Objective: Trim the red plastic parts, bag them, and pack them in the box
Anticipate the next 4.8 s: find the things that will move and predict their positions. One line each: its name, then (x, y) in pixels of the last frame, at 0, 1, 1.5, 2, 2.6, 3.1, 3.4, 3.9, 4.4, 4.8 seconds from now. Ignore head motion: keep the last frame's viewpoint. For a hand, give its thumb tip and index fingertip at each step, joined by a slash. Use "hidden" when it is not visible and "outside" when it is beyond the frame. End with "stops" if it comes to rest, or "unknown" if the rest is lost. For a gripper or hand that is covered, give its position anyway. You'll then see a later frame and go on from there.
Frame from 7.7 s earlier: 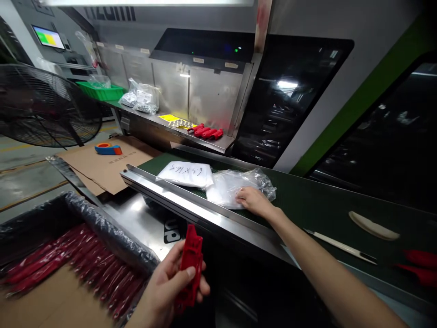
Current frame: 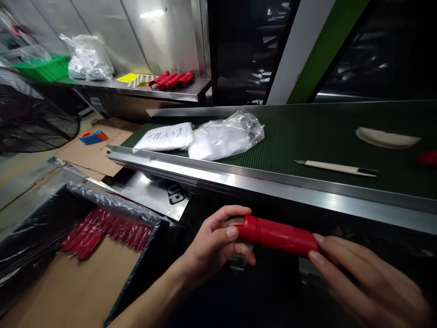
red plastic part: (274, 235) (237, 231) (221, 238) (218, 259) (222, 283) (222, 286) (220, 287) (217, 268) (213, 246) (216, 249)
cream-handled trimming knife: (337, 168) hidden hidden hidden (254, 240) (254, 241) (254, 243) (245, 270) (238, 286) (251, 282)
left hand: (239, 230)/(250, 213) (248, 242)/(240, 202) (229, 231)/(224, 207) (228, 251)/(222, 223) (221, 247)/(234, 236) (221, 248)/(233, 237) (222, 248)/(234, 238) (218, 232)/(229, 221) (213, 215)/(222, 207) (214, 216)/(224, 207)

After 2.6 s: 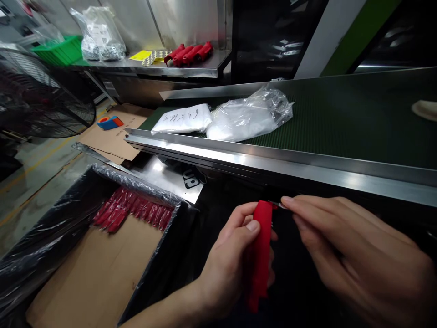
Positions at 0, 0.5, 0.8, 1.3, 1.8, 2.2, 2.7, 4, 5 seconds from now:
red plastic part: (259, 253) (259, 256) (258, 256) (253, 238) (249, 218) (252, 220) (264, 250) (270, 269) (277, 281)
cream-handled trimming knife: (300, 213) (299, 214) (299, 217) (290, 242) (282, 257) (304, 252) (345, 226) (350, 244) (379, 256)
left hand: (258, 221)/(268, 212) (258, 221)/(266, 212) (259, 221)/(268, 214) (253, 206)/(262, 197) (249, 189)/(256, 182) (250, 189)/(258, 182) (305, 255)/(282, 226) (294, 252)/(299, 235) (288, 244)/(309, 246)
right hand: (301, 229)/(284, 206) (305, 229)/(286, 210) (305, 232)/(285, 212) (295, 254)/(274, 235) (288, 267)/(262, 251) (287, 255)/(285, 230) (315, 222)/(318, 190) (331, 256)/(315, 233) (333, 255)/(317, 237)

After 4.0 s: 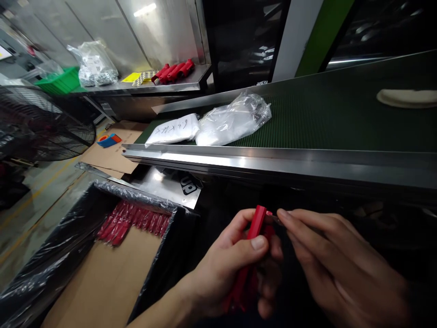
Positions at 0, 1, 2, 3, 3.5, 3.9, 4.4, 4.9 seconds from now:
red plastic part: (249, 258) (255, 268) (253, 275) (311, 121) (301, 132) stops
red plastic part: hidden hidden hidden outside (358, 163) (258, 218) (237, 256) (232, 265)
cream-handled trimming knife: (300, 224) (323, 231) (338, 215) outside outside (383, 181) (278, 216) (272, 223)
left hand: (261, 238)/(269, 223) (259, 232)/(277, 232) (255, 230)/(276, 236) (325, 109)/(320, 98) (286, 182)/(284, 153) (239, 192)/(250, 181) (253, 236)/(245, 224) (238, 237)/(242, 228)
right hand: (299, 240)/(278, 219) (300, 238)/(282, 224) (327, 231)/(326, 209) outside unknown

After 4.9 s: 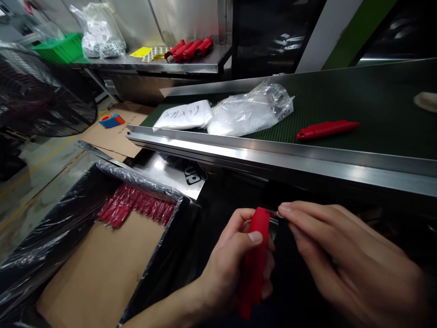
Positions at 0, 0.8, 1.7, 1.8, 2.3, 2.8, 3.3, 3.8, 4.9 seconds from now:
red plastic part: (254, 261) (254, 261) (245, 220) (245, 217) (257, 247) (257, 247) (258, 252) (260, 264) (257, 270)
cream-handled trimming knife: (300, 221) (299, 228) (303, 262) (302, 264) (314, 224) (322, 231) (339, 239) (339, 218) (330, 235)
left hand: (262, 232)/(262, 223) (257, 227)/(263, 222) (248, 192)/(253, 188) (246, 188)/(251, 185) (263, 218)/(269, 214) (287, 244)/(270, 220) (289, 248)/(273, 224) (289, 261)/(274, 234) (264, 235)/(305, 240)
right hand: (301, 237)/(280, 215) (298, 242)/(277, 221) (288, 272)/(261, 255) (290, 275)/(262, 259) (273, 224)/(280, 199) (305, 237)/(293, 214) (307, 240)/(291, 219) (322, 231)/(313, 208) (317, 244)/(300, 227)

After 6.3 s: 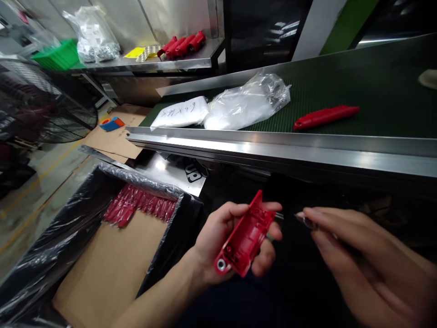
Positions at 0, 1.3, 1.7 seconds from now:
red plastic part: (246, 237) (224, 199) (215, 214)
cream-handled trimming knife: (321, 228) (393, 130) (363, 124)
left hand: (244, 203)/(281, 207) (220, 177)/(228, 169) (217, 194)/(220, 193)
right hand: (319, 241)/(307, 222) (384, 134)/(372, 128) (342, 116)/(335, 113)

